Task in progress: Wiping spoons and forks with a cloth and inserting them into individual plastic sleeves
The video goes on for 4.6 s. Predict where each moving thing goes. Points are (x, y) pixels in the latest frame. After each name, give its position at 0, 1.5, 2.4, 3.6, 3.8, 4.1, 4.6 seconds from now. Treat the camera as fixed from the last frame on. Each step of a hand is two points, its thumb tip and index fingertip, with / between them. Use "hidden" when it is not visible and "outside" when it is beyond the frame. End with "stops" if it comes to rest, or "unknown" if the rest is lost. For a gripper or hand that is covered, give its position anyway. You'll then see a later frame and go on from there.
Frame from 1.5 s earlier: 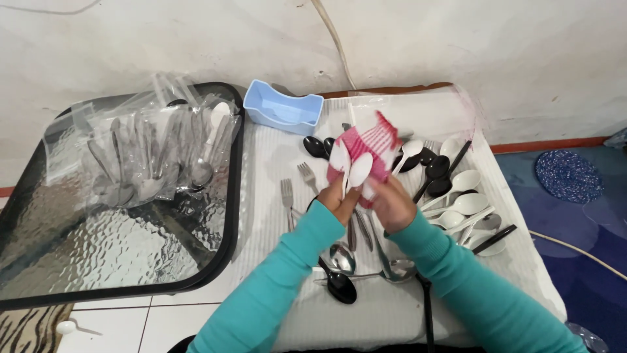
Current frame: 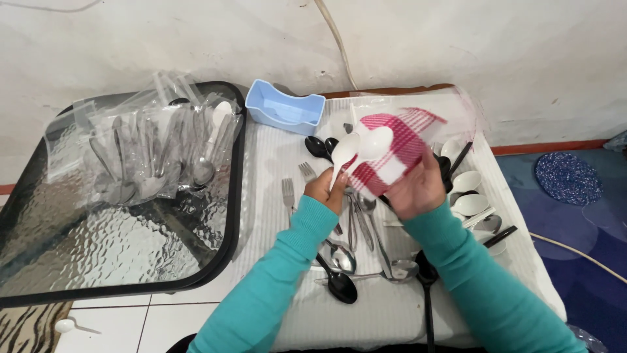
red and white checkered cloth: (397, 149) (392, 161) (376, 181) (398, 160) (396, 162) (386, 173) (402, 160)
pair of white plastic spoons: (354, 157) (361, 166) (360, 163) (368, 181) (371, 181) (365, 169) (378, 184)
left hand: (345, 175)/(350, 173) (356, 190)/(359, 184) (353, 189)/(357, 180) (364, 199)/(369, 189) (366, 199)/(365, 201) (362, 194)/(360, 194) (369, 203)/(363, 207)
right hand: (429, 140)/(400, 130) (380, 175)/(385, 151) (360, 188)/(367, 163) (392, 154)/(397, 142) (395, 154)/(401, 138) (367, 172)/(378, 148) (396, 151)/(409, 135)

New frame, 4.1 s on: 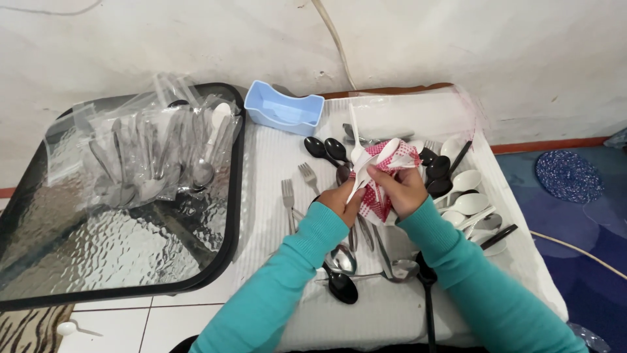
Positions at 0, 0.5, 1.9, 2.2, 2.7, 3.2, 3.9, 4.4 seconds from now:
red and white checkered cloth: (386, 173) (403, 159) (402, 154) (369, 153) (402, 137) (371, 158) (380, 161) (413, 146)
pair of white plastic spoons: (365, 169) (378, 183) (363, 163) (371, 164) (370, 171) (355, 186) (362, 188) (380, 186)
left hand: (363, 193)/(360, 193) (369, 202)/(364, 206) (357, 183)/(359, 181) (364, 189)/(364, 176) (366, 194)/(363, 182) (362, 194)/(360, 167) (370, 198)/(375, 187) (373, 209)/(379, 201)
right hand: (368, 171)/(378, 147) (396, 150)/(409, 134) (402, 138)/(404, 137) (422, 159)/(387, 139) (413, 159)/(399, 144) (370, 178)/(391, 142) (375, 177)/(383, 153) (411, 165)/(427, 142)

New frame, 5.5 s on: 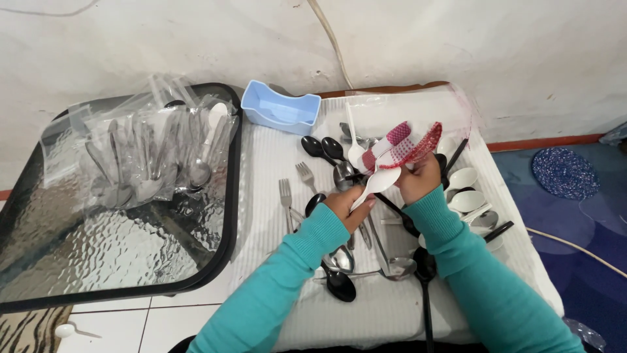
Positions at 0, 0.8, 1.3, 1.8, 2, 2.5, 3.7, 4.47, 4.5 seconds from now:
red and white checkered cloth: (400, 148) (397, 144) (415, 141) (399, 146) (406, 142) (400, 144) (383, 148) (379, 151) (379, 151)
pair of white plastic spoons: (377, 182) (379, 183) (381, 185) (379, 183) (381, 185) (379, 183) (387, 196) stops
left hand: (371, 204)/(372, 199) (371, 202)/(375, 197) (371, 204)/(376, 202) (374, 203)/(375, 199) (370, 203)/(374, 202) (372, 205)/(373, 200) (381, 212)/(372, 206) stops
right hand: (393, 161)/(398, 143) (390, 161)/(393, 144) (396, 158)/(416, 144) (394, 159)/(400, 142) (402, 152)/(409, 141) (393, 163)/(401, 143) (396, 148)/(393, 145) (397, 141)/(385, 147) (397, 141)/(384, 147)

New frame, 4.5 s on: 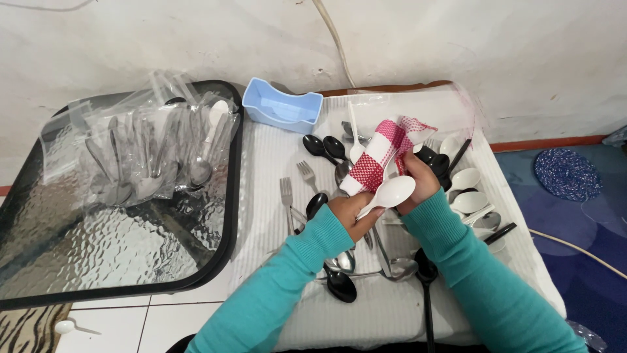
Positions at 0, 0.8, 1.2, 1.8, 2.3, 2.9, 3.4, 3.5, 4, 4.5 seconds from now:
red and white checkered cloth: (382, 152) (392, 140) (373, 151) (372, 152) (395, 139) (387, 146) (411, 135) (415, 142) (413, 147) (427, 135)
pair of white plastic spoons: (388, 195) (380, 185) (376, 180) (376, 182) (381, 185) (381, 184) (384, 182) (381, 176) (374, 172) (372, 164)
left hand: (382, 211)/(380, 206) (375, 205)/(372, 199) (369, 200)/(364, 197) (368, 202)/(364, 199) (371, 204)/(368, 201) (372, 202)/(366, 203) (374, 204)/(369, 206) (373, 202)/(370, 201) (368, 197)/(367, 199) (369, 192)/(370, 206)
right hand: (401, 142)/(387, 148) (389, 153)/(394, 146) (375, 169)/(378, 161) (371, 174)/(374, 164) (389, 155)/(397, 143) (379, 165)/(382, 156) (411, 142)/(416, 131) (425, 132)/(429, 124) (418, 135)/(419, 128) (440, 135)/(443, 128)

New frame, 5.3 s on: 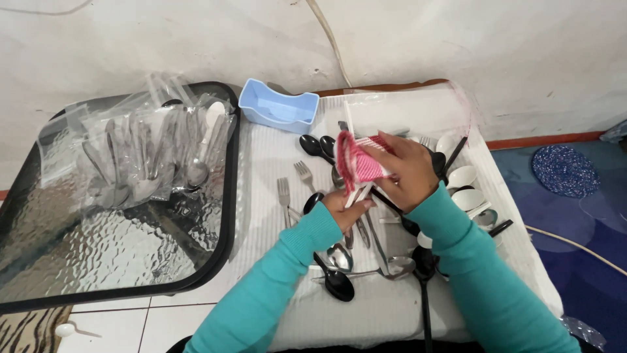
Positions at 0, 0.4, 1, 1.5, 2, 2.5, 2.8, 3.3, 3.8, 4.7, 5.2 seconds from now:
red and white checkered cloth: (361, 160) (353, 179) (352, 206) (358, 186) (359, 177) (359, 175) (352, 179) (349, 182) (375, 148) (382, 155) (395, 153)
pair of white plastic spoons: (357, 192) hidden hidden hidden (354, 200) (354, 200) (356, 198) (360, 195) (364, 191) (356, 175) (365, 179)
left hand: (371, 205)/(372, 201) (370, 210)/(368, 204) (367, 207)/(363, 208) (371, 207)/(363, 210) (371, 210)/(359, 209) (369, 206)/(363, 208) (369, 205)/(362, 208) (370, 209)/(353, 219) (365, 198)/(370, 195) (359, 187)/(365, 191) (365, 193)/(367, 195)
right hand: (372, 177)/(364, 148) (358, 198)/(343, 180) (357, 206)/(352, 184) (363, 187)/(359, 164) (368, 178)/(367, 155) (365, 177)/(365, 155) (357, 183)/(359, 160) (357, 182)/(358, 163) (380, 153)/(388, 139) (381, 162)/(381, 151) (386, 161)/(396, 140)

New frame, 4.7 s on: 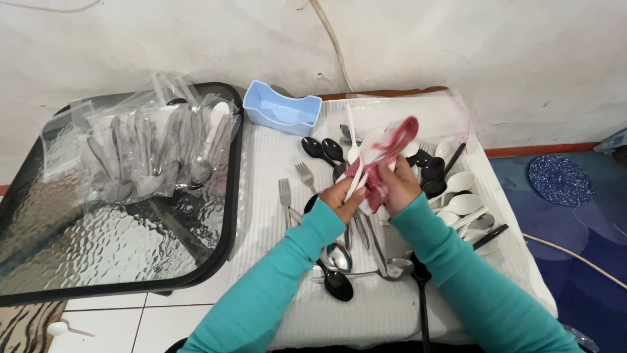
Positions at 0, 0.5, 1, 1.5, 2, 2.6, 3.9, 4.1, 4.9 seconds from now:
red and white checkered cloth: (384, 157) (397, 156) (411, 147) (397, 158) (398, 154) (407, 150) (403, 153) (409, 149) (397, 155)
pair of white plastic spoons: (360, 175) (368, 179) (371, 178) (370, 181) (370, 184) (373, 178) (373, 177) (372, 178) (372, 185)
left hand: (362, 187)/(368, 191) (367, 193)/(369, 195) (367, 196)/(368, 203) (367, 195)/(368, 205) (368, 196)/(369, 206) (367, 194)/(368, 206) (368, 192)/(368, 202) (366, 191)/(366, 203) (370, 200)/(373, 205)
right hand: (383, 164)/(383, 153) (388, 163)/(398, 143) (406, 155)/(418, 133) (392, 170)/(401, 145) (391, 162)/(399, 142) (398, 162)/(409, 141) (390, 164)/(397, 146) (404, 162)/(409, 144) (388, 168)/(394, 150)

